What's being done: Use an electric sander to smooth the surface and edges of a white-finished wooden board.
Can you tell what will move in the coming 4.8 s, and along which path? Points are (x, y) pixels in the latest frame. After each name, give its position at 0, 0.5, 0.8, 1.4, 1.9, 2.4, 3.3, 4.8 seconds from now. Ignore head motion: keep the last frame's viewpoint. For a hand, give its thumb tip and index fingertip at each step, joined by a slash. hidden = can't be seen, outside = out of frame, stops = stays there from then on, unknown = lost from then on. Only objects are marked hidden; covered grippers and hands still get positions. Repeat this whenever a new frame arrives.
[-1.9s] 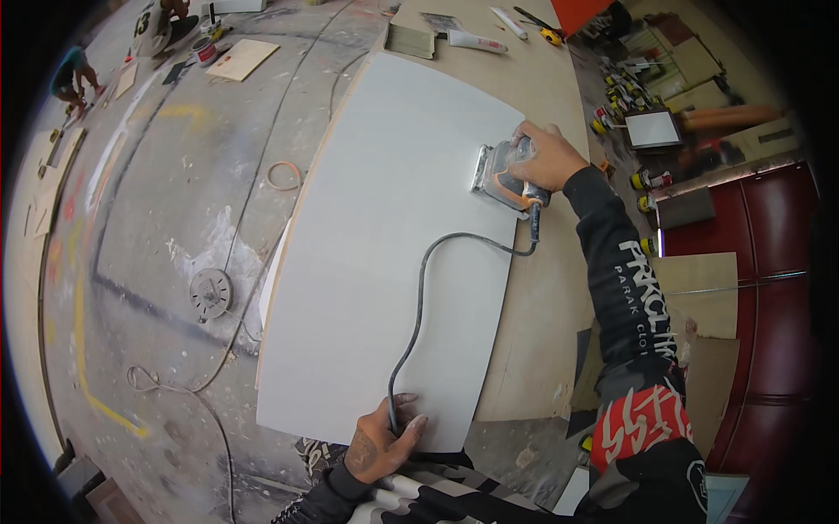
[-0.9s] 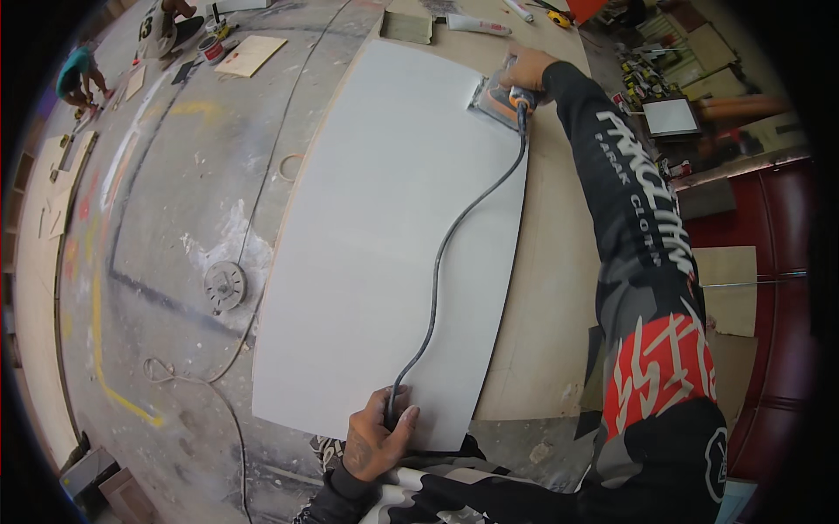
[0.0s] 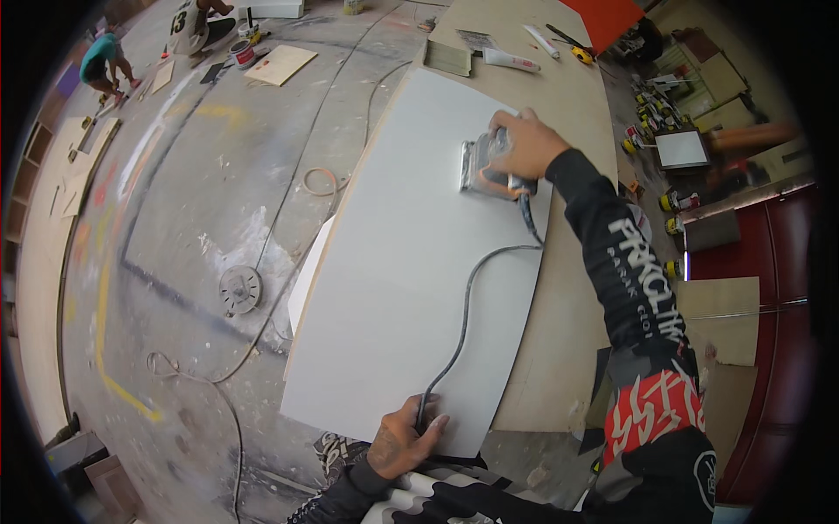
grey and orange corded electric sander: (494, 168) (462, 135) (457, 135) (407, 180) (481, 132) (501, 240) (516, 251) (464, 131)
right hand: (494, 170)/(493, 133) (463, 124)/(464, 98) (455, 123)/(452, 93) (410, 178)/(402, 138) (481, 118)/(485, 100) (512, 252)/(512, 212) (517, 261)/(522, 219) (455, 112)/(453, 83)

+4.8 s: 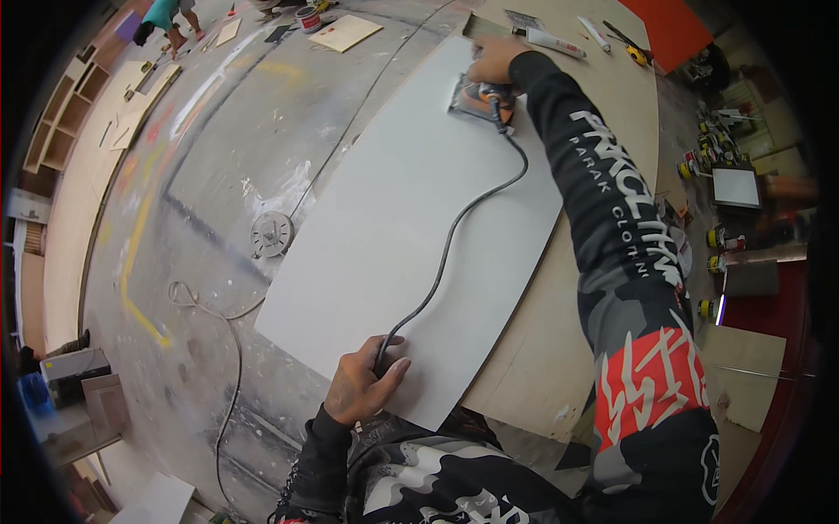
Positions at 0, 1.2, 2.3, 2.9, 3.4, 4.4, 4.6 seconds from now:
grey and orange corded electric sander: (482, 97) (464, 186) (412, 145) (281, 297) (355, 249) (453, 160) (479, 131)
left hand: (404, 362)/(396, 342) (331, 421)/(329, 408) (273, 437)/(273, 431) (255, 452)/(254, 445) (264, 452)/(262, 445) (311, 448)/(310, 446) (339, 451)/(339, 443)
right hand: (472, 76)/(476, 51) (466, 179)/(475, 142) (404, 129)/(420, 103) (282, 297)/(283, 255) (350, 243)/(363, 200) (446, 136)/(459, 104) (475, 104)/(486, 81)

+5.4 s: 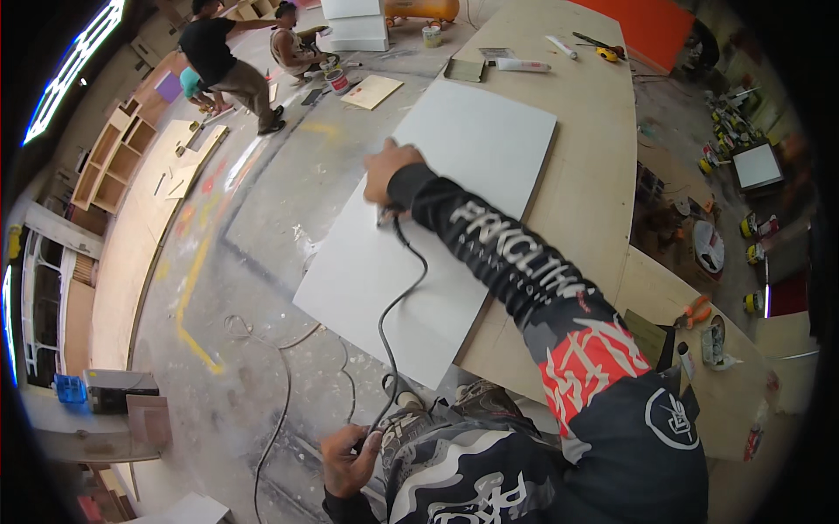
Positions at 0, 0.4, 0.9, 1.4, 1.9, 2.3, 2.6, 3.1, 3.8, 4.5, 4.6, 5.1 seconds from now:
grey and orange corded electric sander: (389, 206) (460, 135) (493, 191) (422, 322) (472, 274) (422, 345) (430, 305) (511, 182) (544, 109) (512, 161) (510, 156) (513, 149)
left hand: (376, 434)/(374, 435) (411, 442)/(396, 423) (398, 460)/(391, 449) (362, 470)/(359, 463) (363, 480)/(359, 478) (358, 469)/(352, 470) (359, 459)/(353, 461) (389, 438)/(382, 438) (458, 394)/(449, 358) (423, 400)/(418, 388) (416, 399)/(412, 388) (412, 406)/(408, 396)
right hand: (379, 188)/(379, 169) (448, 110)/(455, 96) (483, 174)/(488, 146) (424, 327)/(422, 287) (470, 272)/(478, 236) (421, 354)/(422, 318) (429, 307)/(431, 271) (510, 166)/(513, 140) (538, 91)/(538, 83) (511, 140)/(511, 118) (508, 140)/(508, 120) (510, 129)/(514, 112)

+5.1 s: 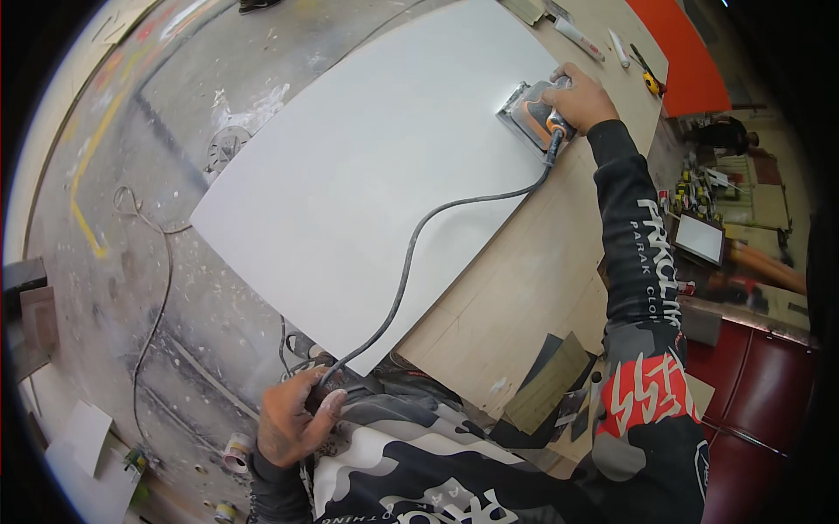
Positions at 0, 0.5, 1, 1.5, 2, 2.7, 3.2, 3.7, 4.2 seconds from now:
grey and orange corded electric sander: (535, 114) (538, 115) (519, 120) (543, 114) (540, 112) (516, 126) (516, 127) (462, 189) (496, 165)
left hand: (340, 395)/(332, 377) (342, 401)/(331, 379) (338, 399)/(331, 382) (345, 407)/(336, 385) (345, 403)/(338, 385) (347, 400)/(336, 381) (338, 406)/(326, 399) (307, 422)/(290, 421) (309, 438)/(295, 435)
right hand: (548, 95)/(558, 80) (548, 95)/(557, 81) (531, 99)/(541, 79) (554, 92)/(562, 77) (549, 90)/(556, 74) (532, 108)/(542, 86) (528, 106)/(537, 84) (472, 186)/(486, 149) (505, 145)/(524, 121)

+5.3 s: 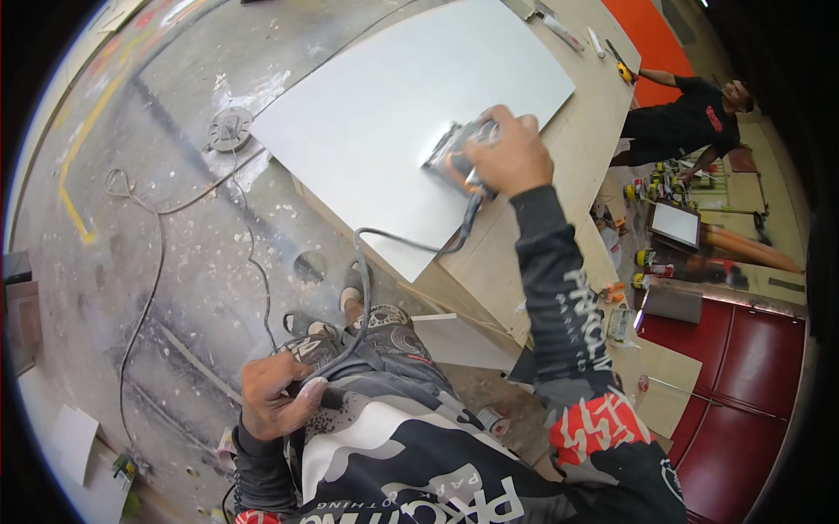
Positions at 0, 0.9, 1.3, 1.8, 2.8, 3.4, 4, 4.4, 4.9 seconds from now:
grey and orange corded electric sander: (461, 157) (509, 148) (549, 120) (520, 131) (437, 237) (423, 243) (416, 246) (414, 261) (373, 211)
left hand: (323, 383)/(305, 381) (339, 365)/(321, 365) (376, 359)/(366, 350) (364, 387)/(352, 379) (295, 418)/(283, 415) (293, 419)/(282, 416) (297, 423)/(283, 421) (305, 422)/(293, 420) (311, 424)/(299, 423)
right hand: (475, 147)/(489, 122) (519, 134)/(529, 116) (559, 95)/(564, 89) (532, 110)/(541, 93) (449, 235)/(460, 202) (439, 238)/(449, 204) (433, 250)/(432, 216) (433, 272)/(422, 241) (387, 209)/(377, 173)

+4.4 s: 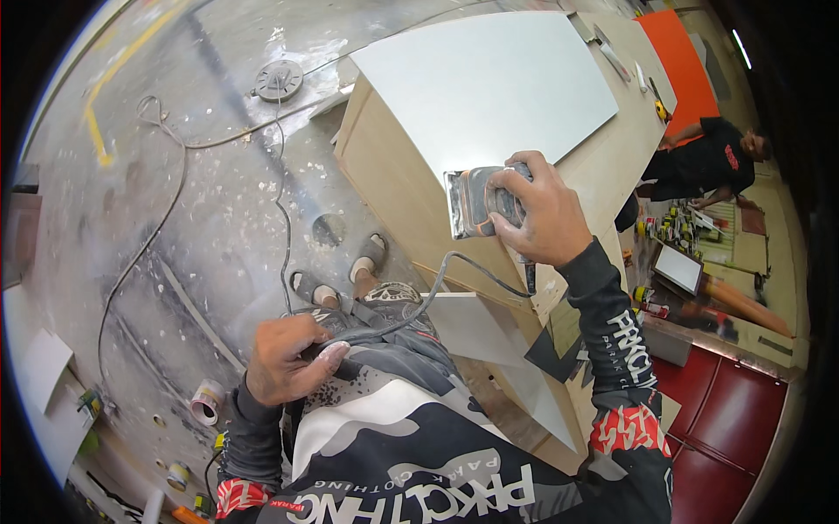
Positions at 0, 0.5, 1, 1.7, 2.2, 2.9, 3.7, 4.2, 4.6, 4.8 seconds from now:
grey and orange corded electric sander: (485, 202) (458, 148) (509, 191) (503, 188) (500, 161) (375, 55) (528, 166) (482, 90) (554, 81) (573, 108)
left hand: (339, 350)/(323, 346) (346, 353)/(330, 350) (347, 350)/(332, 346) (351, 348)/(333, 345) (347, 347)/(330, 346) (336, 345)/(319, 345) (338, 323)/(333, 309) (348, 273)/(341, 250) (338, 198)/(335, 201) (342, 180)/(350, 194)
right hand: (500, 216)/(498, 184) (473, 149)/(471, 116) (522, 196)/(524, 167) (515, 190)/(521, 160) (511, 160)/(513, 131) (372, 39)/(373, 19) (540, 161)/(546, 135) (484, 77)/(487, 50) (562, 59)/(573, 44) (580, 88)/(611, 85)

